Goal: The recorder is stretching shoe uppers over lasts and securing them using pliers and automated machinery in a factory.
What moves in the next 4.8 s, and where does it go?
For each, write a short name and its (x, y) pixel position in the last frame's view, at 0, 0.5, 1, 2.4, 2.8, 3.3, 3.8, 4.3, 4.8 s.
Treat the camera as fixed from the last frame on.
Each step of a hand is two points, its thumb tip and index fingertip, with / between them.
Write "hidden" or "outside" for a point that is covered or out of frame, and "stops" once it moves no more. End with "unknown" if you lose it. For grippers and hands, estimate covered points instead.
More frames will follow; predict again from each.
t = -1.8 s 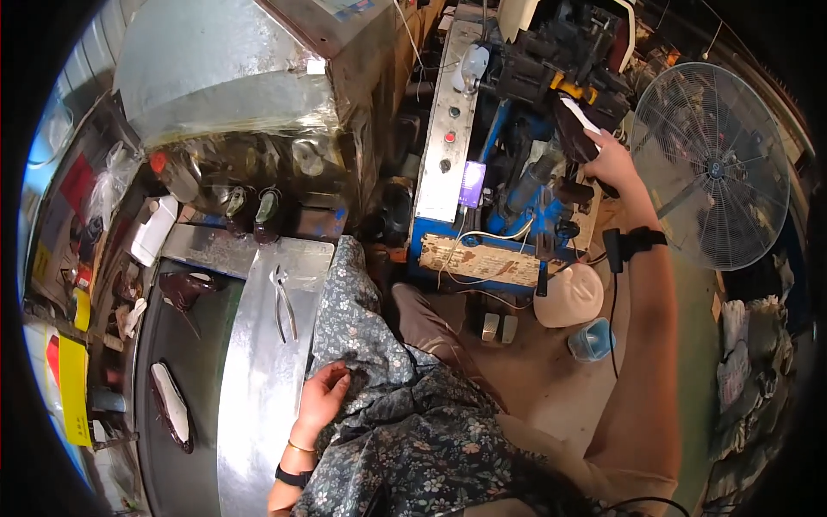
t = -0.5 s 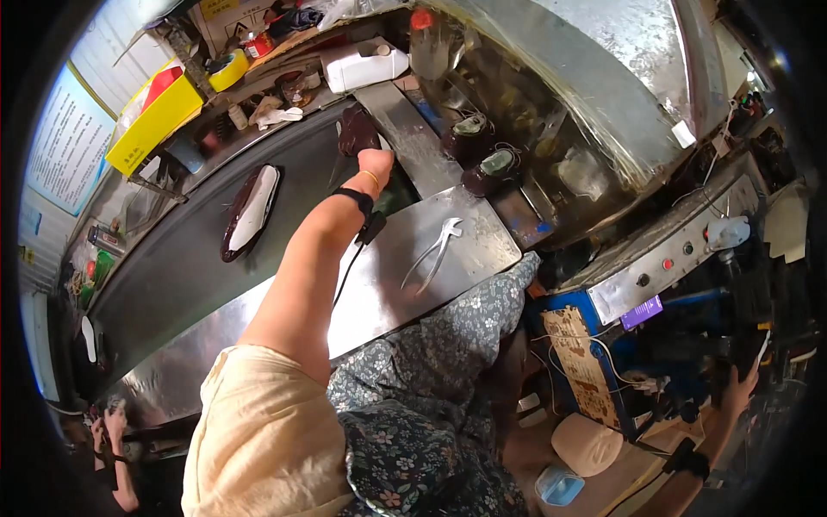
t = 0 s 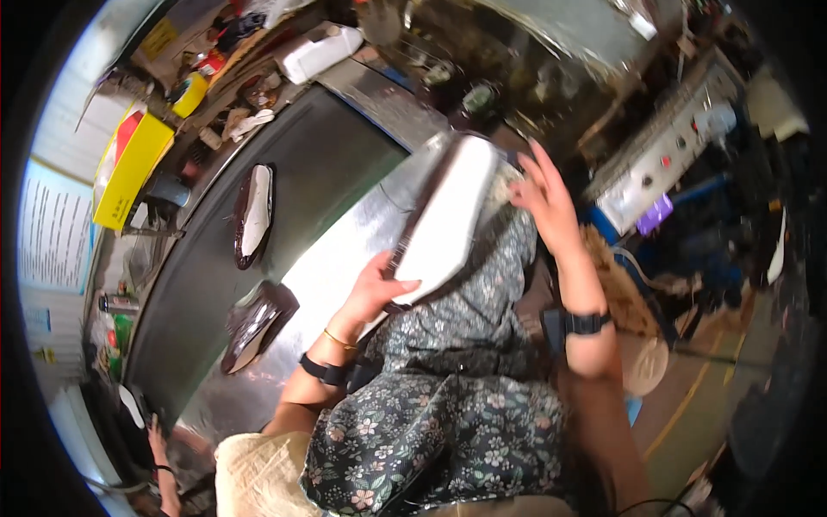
dark brown leather shoe on a last: (442, 220) (520, 343) (502, 326) (492, 304) (495, 306) (487, 378) (495, 361) (493, 353) (505, 369)
metal lasting pliers: (440, 198) (440, 198) (440, 198) (440, 198) (440, 198) (440, 198) (440, 198) (492, 220) (568, 379)
left hand: (407, 278)/(408, 254) (535, 216)/(552, 236) (516, 234)/(519, 220) (477, 231)/(466, 239) (479, 293)/(462, 263) (498, 375)/(514, 350) (507, 365)/(523, 343) (505, 354)/(516, 325) (524, 368)/(540, 350)
right hand: (526, 192)/(536, 161) (549, 248)/(551, 233) (517, 261)/(524, 236) (498, 297)/(497, 272) (498, 301)/(504, 271) (516, 361)/(514, 339) (471, 234)/(479, 233) (503, 254)/(506, 257) (563, 395)/(561, 399)

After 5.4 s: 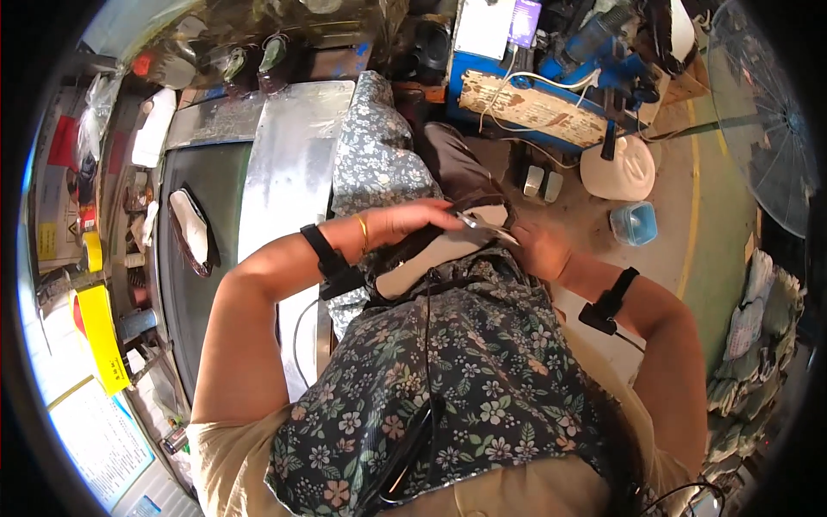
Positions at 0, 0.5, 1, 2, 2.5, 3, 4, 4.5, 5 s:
dark brown leather shoe on a last: (672, 32) (672, 32) (672, 32) (672, 32) (601, 12) (419, 266) (321, 40) stops
dark brown leather shoe on a last: (437, 252) (435, 253) (422, 251) (293, 210) (293, 210) (293, 210) (351, 226) (677, 1) outside
metal lasting pliers: (488, 229) (522, 249) (493, 210) (288, 134) stops
left hand: (460, 222)/(459, 214) (477, 227)/(474, 221) (442, 238)/(440, 232) (365, 250)/(355, 228) (438, 191)/(438, 160) (390, 250)/(359, 199) (290, 230)/(317, 207) (368, 272)/(364, 252) (396, 269)/(391, 244)
right hand: (511, 247)/(515, 235) (528, 270)/(536, 263) (498, 227)/(510, 242) (575, 31)/(577, 5) (585, 85)/(638, 41) (449, 239)/(424, 212) (407, 265)/(375, 207) (669, 25)/(690, 7) (655, 23)/outside

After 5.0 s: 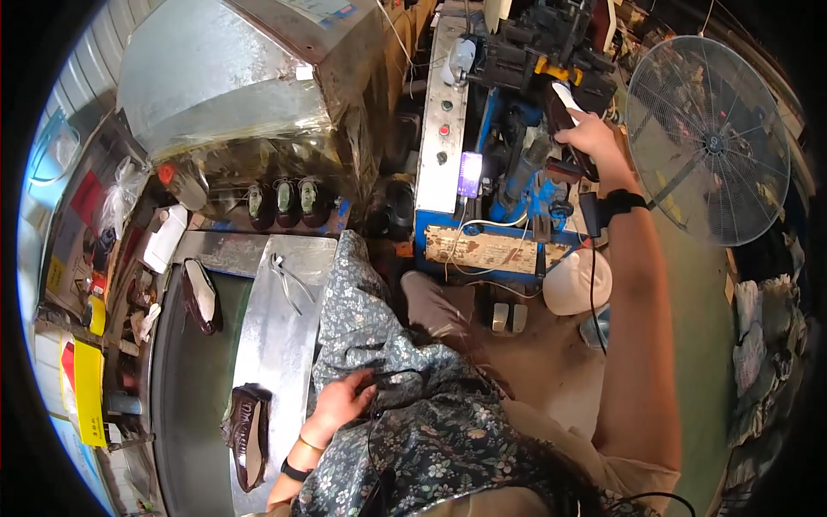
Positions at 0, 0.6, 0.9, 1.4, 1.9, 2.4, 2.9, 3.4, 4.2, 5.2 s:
dark brown leather shoe on a last: (563, 114) (562, 115) (558, 95) (570, 142) stops
dark brown leather shoe on a last: (199, 295) (199, 295) (201, 289) (224, 279) (356, 357) (360, 347) (357, 340) (363, 347) (343, 341) (404, 374)
left hand: (373, 390)/(368, 372) (264, 337)/(250, 325) (219, 311)/(208, 318) (219, 308)/(228, 304) (339, 322)/(311, 286) (349, 316)/(321, 291) (339, 306)/(327, 280) (342, 308)/(333, 292) (320, 307)/(315, 311) (412, 368)/(416, 350)
right hand: (561, 144)/(570, 112) (558, 144)/(562, 110) (562, 122)/(564, 90) (384, 216)/(390, 191) (316, 316)/(309, 306) (332, 308)/(322, 292) (380, 322)/(375, 323) (355, 313)/(368, 313) (345, 326)/(347, 315) (416, 325)/(410, 320)

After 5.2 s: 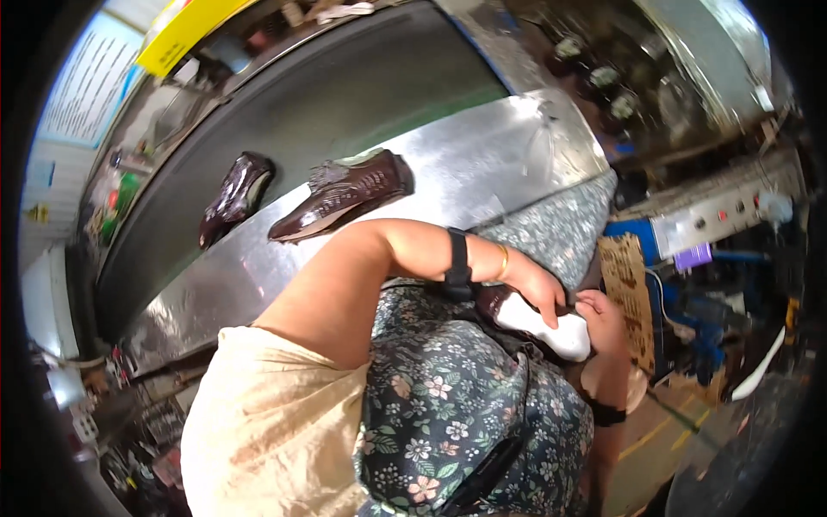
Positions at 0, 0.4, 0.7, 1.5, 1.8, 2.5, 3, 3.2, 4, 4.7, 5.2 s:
dark brown leather shoe on a last: (753, 362) (753, 362) (753, 362) (753, 362) (753, 362) (753, 362) (753, 362) (768, 349) (677, 295) (571, 117) (525, 14)
dark brown leather shoe on a last: (536, 323) (547, 318) (537, 320) (534, 320) (528, 319) (495, 175) (468, 158) (468, 158) (468, 158) (475, 151) (451, 265)
metal lasting pliers: (543, 132) (545, 147) (632, 243) (573, 353) (584, 383) (612, 240) (532, 131) stops
left hand: (550, 330)/(555, 313) (556, 327)/(567, 306) (550, 328)/(565, 307) (578, 327)/(569, 324) (571, 330)/(560, 323) (553, 191)/(518, 152) (504, 265)/(520, 237) (505, 266)/(521, 237) (676, 272)/(675, 261) (468, 210)/(436, 167) (416, 232)/(438, 246)
right hand: (582, 302)/(582, 294) (534, 151)/(551, 144) (622, 262)/(616, 274) (560, 359)/(569, 360) (566, 391)/(570, 395) (591, 253)/(597, 246) (688, 282)/(698, 265) (745, 349)/(771, 353) (659, 370)/(721, 357) (629, 145)/(613, 133) (512, 257)/(504, 215)

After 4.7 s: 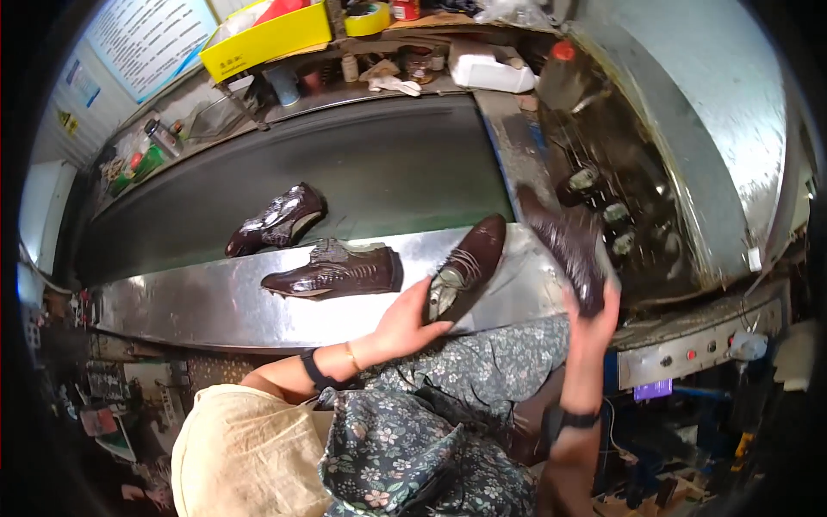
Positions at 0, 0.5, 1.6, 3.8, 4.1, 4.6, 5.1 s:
dark brown leather shoe on a last: (566, 249) (556, 133) stops
dark brown leather shoe on a last: (465, 269) (413, 367) (714, 479) (703, 496) stops
dark brown leather shoe on a last: (333, 271) (333, 271) (333, 271) (532, 344) (497, 393) (519, 378) (501, 386)
left hand: (444, 321)/(426, 275) (392, 330)/(407, 345) (456, 398)/(469, 386) (504, 378)/(485, 336) (529, 389)/(537, 329) (560, 352)/(573, 322) (545, 355)/(548, 327)
right hand: (607, 293)/(597, 277) (468, 373)/(473, 335) (692, 493)/(712, 488) (689, 416)/(706, 399) (563, 357)/(572, 331) (548, 378)/(545, 371) (532, 368)/(529, 375)

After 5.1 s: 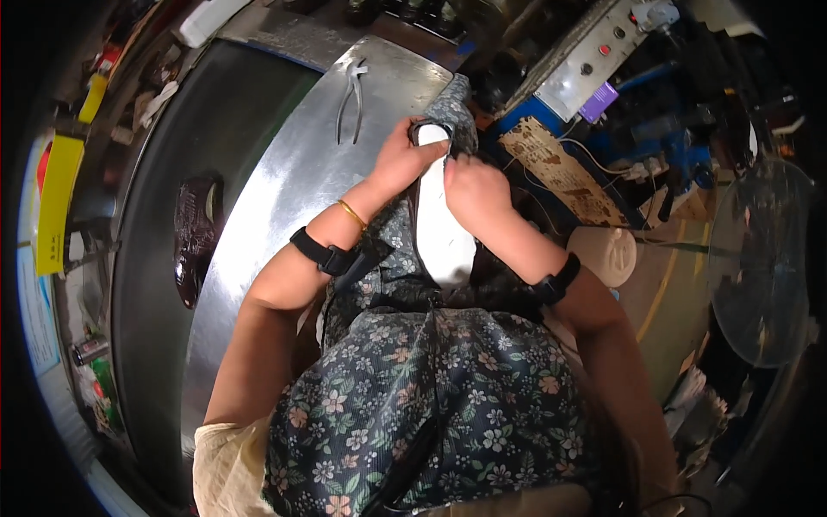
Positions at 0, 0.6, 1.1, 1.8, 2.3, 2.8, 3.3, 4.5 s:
dark brown leather shoe on a last: (442, 207) (443, 208) (438, 194) (440, 243) (413, 267) (461, 261) (472, 265) (472, 250)
metal lasting pliers: (350, 98) (350, 98) (350, 98) (350, 98) (346, 98) (521, 162) (498, 250) (510, 255)
left hand: (447, 144)/(430, 122) (411, 94)/(439, 117) (409, 112)/(431, 129) (439, 253)/(433, 193) (423, 258)/(406, 231) (432, 241)/(421, 222) (431, 224)/(405, 234) (450, 241)/(440, 235)
right hand: (452, 167)/(459, 175) (445, 188)/(452, 173) (444, 191)/(447, 164) (484, 136)/(495, 124) (340, 138)/(345, 123) (520, 214)/(518, 223) (497, 281)/(501, 281) (528, 294)/(511, 286)

